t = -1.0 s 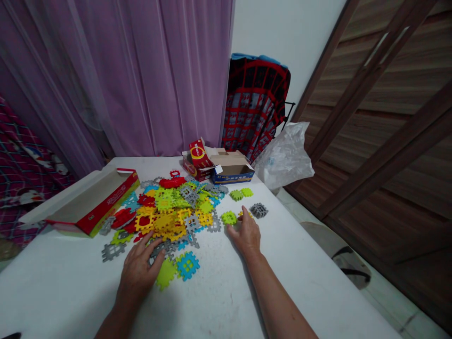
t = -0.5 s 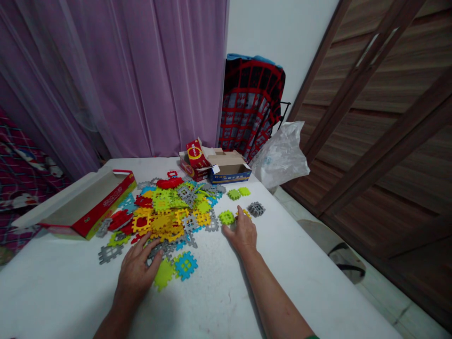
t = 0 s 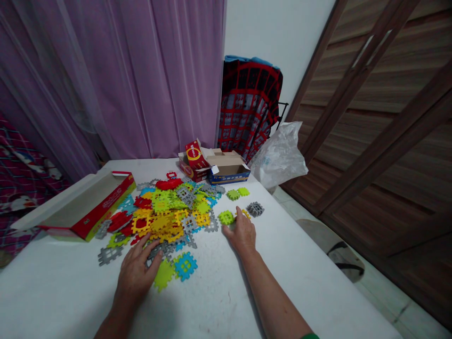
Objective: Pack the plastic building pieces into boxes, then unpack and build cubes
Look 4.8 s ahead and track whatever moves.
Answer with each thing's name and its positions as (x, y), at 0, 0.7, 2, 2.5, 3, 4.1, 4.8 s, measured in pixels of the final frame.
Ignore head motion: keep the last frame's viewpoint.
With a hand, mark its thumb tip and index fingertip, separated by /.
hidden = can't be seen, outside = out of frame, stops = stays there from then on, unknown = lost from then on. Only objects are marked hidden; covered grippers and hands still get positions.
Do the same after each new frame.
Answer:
solid lime green building piece: (201, 208) (201, 208) (197, 216) (223, 194) (244, 190) stops
right hand: (227, 225)/(237, 208) (206, 210)/(210, 205) (198, 225)/(200, 212) (224, 201)/(229, 189) (244, 192)/(252, 186) (242, 196)/(248, 189) (244, 197)/(248, 190)

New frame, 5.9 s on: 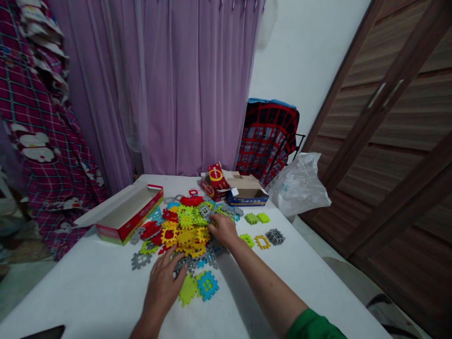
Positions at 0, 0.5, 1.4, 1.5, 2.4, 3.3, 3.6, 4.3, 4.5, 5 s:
lime green window building piece: hidden hidden (218, 239) (220, 243) (226, 255) (248, 239) stops
right hand: (211, 226)/(209, 220) (217, 237)/(212, 236) (214, 245)/(216, 234) (219, 249)/(222, 235) (230, 265)/(229, 252) (250, 246)/(255, 240) stops

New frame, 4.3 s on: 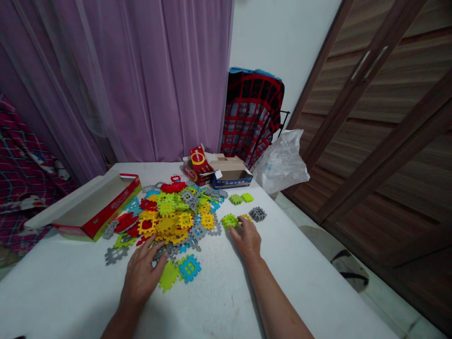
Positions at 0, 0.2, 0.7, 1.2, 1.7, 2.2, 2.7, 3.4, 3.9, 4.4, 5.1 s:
solid lime green building piece: hidden hidden hidden hidden hidden hidden (191, 215) (203, 238) (204, 237) (245, 200) (247, 195)
right hand: (232, 226)/(237, 218) (232, 226)/(237, 218) (232, 228)/(237, 219) (232, 228)/(237, 219) (231, 227)/(235, 219) (195, 213)/(193, 208) (196, 212)/(194, 208) (206, 246)/(204, 231) (206, 245)/(206, 232) (243, 205)/(248, 200) (246, 196)/(254, 193)

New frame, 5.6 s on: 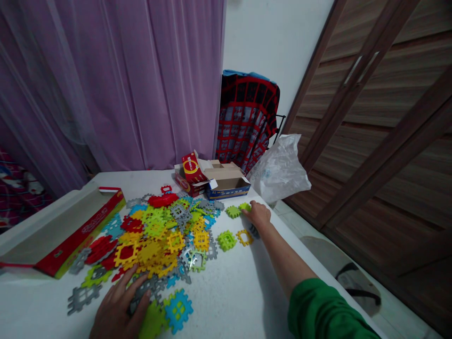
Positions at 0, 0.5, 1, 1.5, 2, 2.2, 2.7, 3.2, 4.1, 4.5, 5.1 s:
solid lime green building piece: (152, 322) (152, 322) (152, 322) (152, 322) (152, 322) (152, 322) (149, 322) (147, 300) (233, 219) (246, 206) (245, 206)
left hand: (145, 292)/(146, 278) (146, 290)/(146, 278) (145, 292)/(145, 279) (145, 292)/(146, 279) (146, 289)/(147, 276) (144, 289)/(148, 276) (146, 337)/(144, 305) (140, 317)/(140, 312) (150, 289)/(150, 273) (117, 293)/(113, 270) (118, 292)/(113, 272)
right hand: (243, 210)/(250, 206) (249, 207)/(253, 202) (242, 208)/(248, 203) (245, 206)/(250, 201) (230, 242)/(223, 239) (207, 273)/(198, 271) (202, 283)/(193, 281) (200, 283)/(191, 277) (232, 232)/(237, 219) (249, 208)/(253, 201) (247, 211)/(251, 203)

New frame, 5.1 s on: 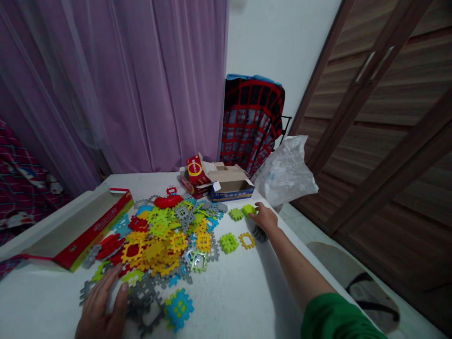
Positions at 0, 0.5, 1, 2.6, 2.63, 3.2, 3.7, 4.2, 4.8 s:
lime green window building piece: (160, 225) (160, 225) (160, 225) (160, 225) (160, 225) (161, 227) (157, 226) (185, 273) (200, 267)
left hand: (124, 287)/(120, 268) (124, 287)/(121, 268) (125, 286)/(123, 267) (156, 238)/(156, 225) (156, 237)/(156, 225) (156, 236)/(157, 224) (154, 237)/(154, 223) (175, 287)/(183, 247) (160, 276)/(164, 250)
right hand: (251, 214)/(255, 206) (248, 214)/(254, 207) (249, 214)/(254, 207) (221, 254)/(214, 250) (221, 254)/(214, 250) (220, 255)/(213, 250) (218, 256)/(211, 251) (190, 288)/(190, 265) (206, 280)/(211, 264)

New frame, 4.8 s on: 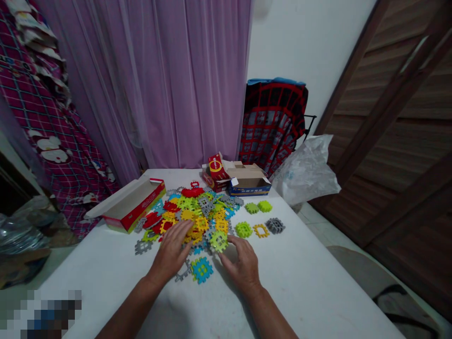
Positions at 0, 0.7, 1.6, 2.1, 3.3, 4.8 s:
lime green window building piece: (219, 241) (244, 228) stops
long red cardboard box: (134, 204) (134, 204) (134, 204) (134, 204) (129, 207) (111, 247)
dark smartphone: (46, 324) (46, 324) (46, 324) (46, 324) hidden outside
left hand: (189, 242)/(191, 224) (155, 238)/(149, 225) (155, 240)/(151, 227) (149, 239)/(148, 228) (121, 220)/(96, 209) (68, 322)/(31, 306)
right hand: (224, 251)/(228, 240) (245, 233)/(252, 228) (244, 234)/(251, 228) (247, 235)/(252, 228) (248, 238)/(249, 232) (251, 240)/(250, 233)

